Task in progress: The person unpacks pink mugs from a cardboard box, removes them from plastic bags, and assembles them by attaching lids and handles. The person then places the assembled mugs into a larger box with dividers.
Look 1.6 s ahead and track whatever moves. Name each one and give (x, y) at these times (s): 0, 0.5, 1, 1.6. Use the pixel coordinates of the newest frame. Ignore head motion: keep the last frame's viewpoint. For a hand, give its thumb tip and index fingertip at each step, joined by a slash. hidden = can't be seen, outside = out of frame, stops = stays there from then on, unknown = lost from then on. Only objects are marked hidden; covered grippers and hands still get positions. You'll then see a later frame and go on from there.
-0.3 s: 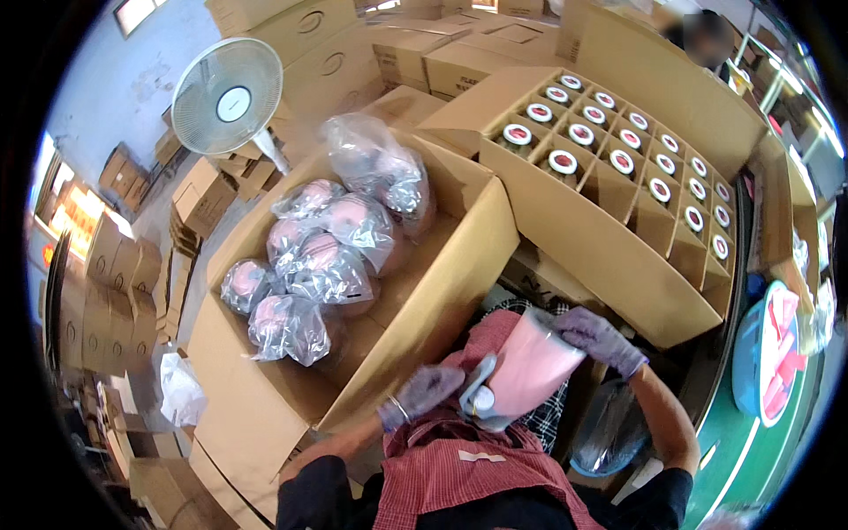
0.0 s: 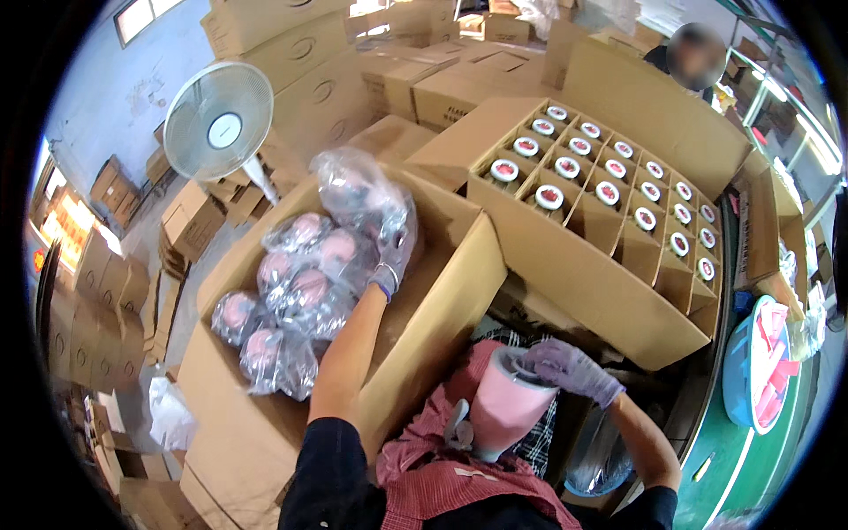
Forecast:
clear plastic bag: (374, 205) (414, 159) (573, 216) (576, 316)
left hand: (403, 237)/(403, 230) (361, 135)/(383, 114) (508, 272)/(509, 241) (506, 321)/(507, 316)
right hand: (539, 373)/(528, 362) (502, 283)/(514, 238) (553, 237)/(538, 240) (579, 327)/(584, 319)

